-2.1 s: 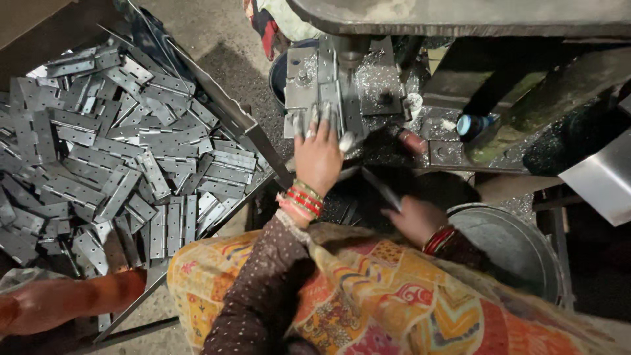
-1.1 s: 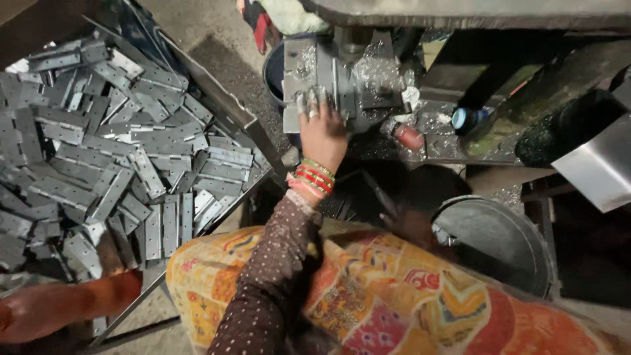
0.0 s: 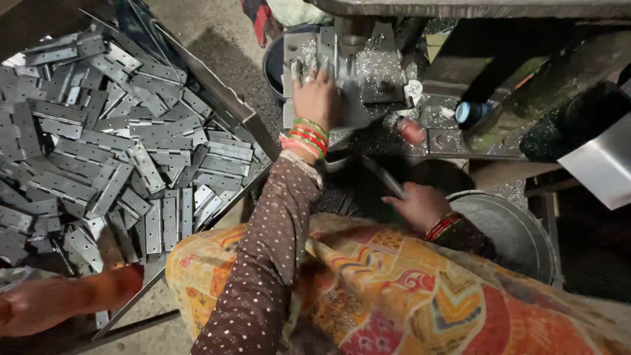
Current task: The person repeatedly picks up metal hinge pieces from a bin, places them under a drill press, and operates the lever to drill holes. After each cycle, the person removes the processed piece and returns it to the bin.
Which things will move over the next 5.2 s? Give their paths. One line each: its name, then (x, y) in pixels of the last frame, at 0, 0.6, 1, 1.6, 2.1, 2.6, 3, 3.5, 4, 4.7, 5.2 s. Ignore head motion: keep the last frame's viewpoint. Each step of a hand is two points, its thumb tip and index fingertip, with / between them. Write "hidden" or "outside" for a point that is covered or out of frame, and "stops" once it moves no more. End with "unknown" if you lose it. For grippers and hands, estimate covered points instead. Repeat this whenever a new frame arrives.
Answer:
bent metal lever handle: (382, 177) (374, 178) (376, 180) (375, 182) (374, 186) (377, 178) (377, 174) (376, 186) (382, 176) (395, 179) (384, 172)
steel butt hinge: (335, 58) (337, 100) (339, 105) (336, 109) (329, 92) (328, 76) (328, 70) (333, 61) (329, 36) (322, 47) (322, 47)
left hand: (333, 93)/(333, 89) (337, 130)/(330, 118) (336, 140)/(333, 133) (336, 145)/(318, 121) (342, 119)/(330, 108) (336, 121)/(327, 105) (335, 112)/(331, 106) (337, 115)/(333, 105) (342, 103)/(339, 97) (303, 136)/(299, 114) (192, 193)/(178, 194)
right hand: (390, 202)/(410, 202) (380, 201)/(401, 201) (380, 203)/(399, 202) (379, 202)/(399, 202) (381, 209)/(396, 206) (384, 204)/(403, 204) (384, 201)/(402, 201) (380, 207)/(396, 206) (386, 202)/(403, 209) (390, 206)/(411, 206) (392, 202)/(418, 208)

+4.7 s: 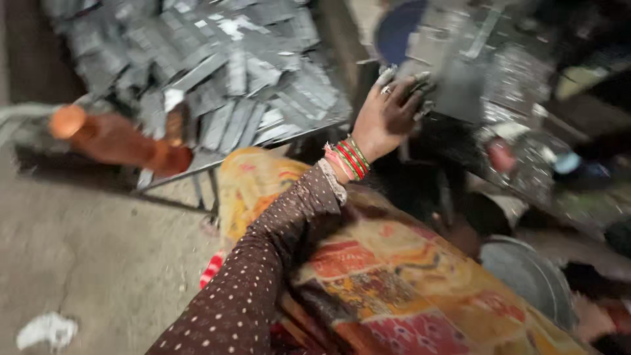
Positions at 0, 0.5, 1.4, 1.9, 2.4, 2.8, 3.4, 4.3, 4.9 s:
bent metal lever handle: (445, 197) (440, 185) (443, 184) (445, 185) (444, 185) (443, 184) (440, 183) (427, 190) (427, 191)
steel butt hinge: hidden hidden (270, 102) (281, 113) (288, 119) (269, 107) (277, 100) (448, 98) (446, 89)
left hand: (406, 110)/(415, 87) (249, 118)/(236, 113) (260, 97)/(238, 80) (266, 101)/(249, 109) (270, 108)/(266, 103) (258, 99)/(248, 81) (270, 108)/(272, 94) (427, 130)/(436, 108) (428, 125)/(425, 117)
right hand: (428, 219)/(446, 229) (435, 215)/(455, 233) (437, 212)/(454, 224) (440, 212)/(456, 224) (439, 212)/(455, 225) (439, 211)/(455, 223) (436, 210)/(452, 221) (423, 215)/(438, 224) (424, 218)/(437, 224)

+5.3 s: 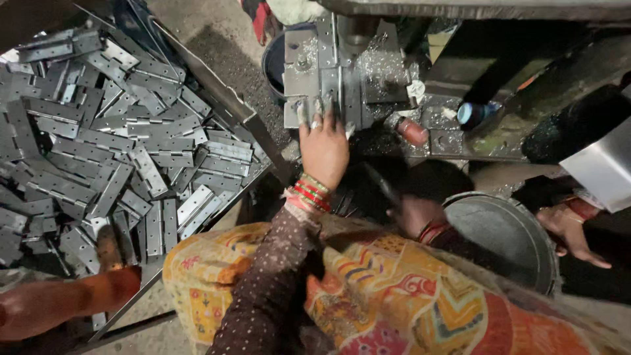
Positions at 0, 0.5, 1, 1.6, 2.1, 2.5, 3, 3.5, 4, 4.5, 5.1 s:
steel butt hinge: (340, 96) (337, 74) (337, 69) (343, 65) (349, 120) (341, 109) (314, 109) (339, 101) (338, 98) (334, 80) (338, 61)
left hand: (339, 128)/(335, 118) (344, 116)/(337, 110) (341, 111)/(338, 106) (341, 96)/(337, 91) (346, 148)/(342, 132) (336, 130)/(328, 118) (306, 128)/(290, 105) (350, 130)/(338, 114) (344, 131)/(335, 118) (344, 124)/(335, 115) (343, 118)/(340, 110)
right hand: (389, 213)/(405, 216) (385, 209)/(400, 209) (385, 217)/(392, 210) (386, 214)/(402, 213) (388, 208)/(407, 207) (386, 207)/(406, 209) (387, 207)/(408, 208) (387, 210)/(405, 209) (385, 211)/(400, 213) (381, 213)/(393, 212) (384, 212)/(398, 215)

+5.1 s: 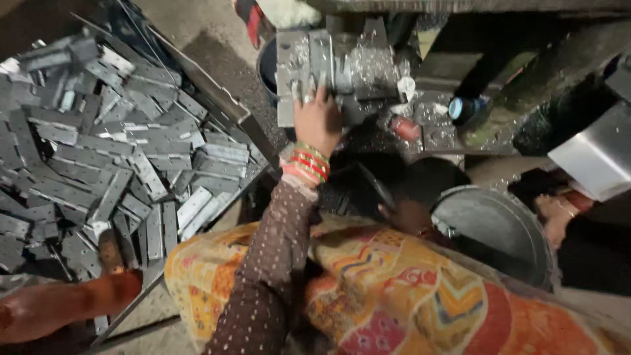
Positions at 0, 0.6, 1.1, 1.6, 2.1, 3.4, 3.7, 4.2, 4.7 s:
bent metal lever handle: (375, 184) (379, 187) (380, 173) (386, 178) (389, 177) (373, 181) stops
left hand: (337, 117)/(334, 110) (335, 116)/(333, 108) (198, 164)/(176, 160) (204, 152)/(171, 149) (179, 158)/(170, 154) (231, 172)/(222, 162) (232, 176)/(223, 171) (232, 174)/(222, 165) (235, 172)/(227, 167)
right hand: (381, 210)/(395, 213) (385, 209)/(402, 208) (391, 198)/(412, 198) (398, 202)/(418, 202) (395, 199)/(416, 201) (549, 262)/(531, 209) (478, 352)/(447, 310) (457, 337)/(435, 299) (448, 338)/(433, 298)

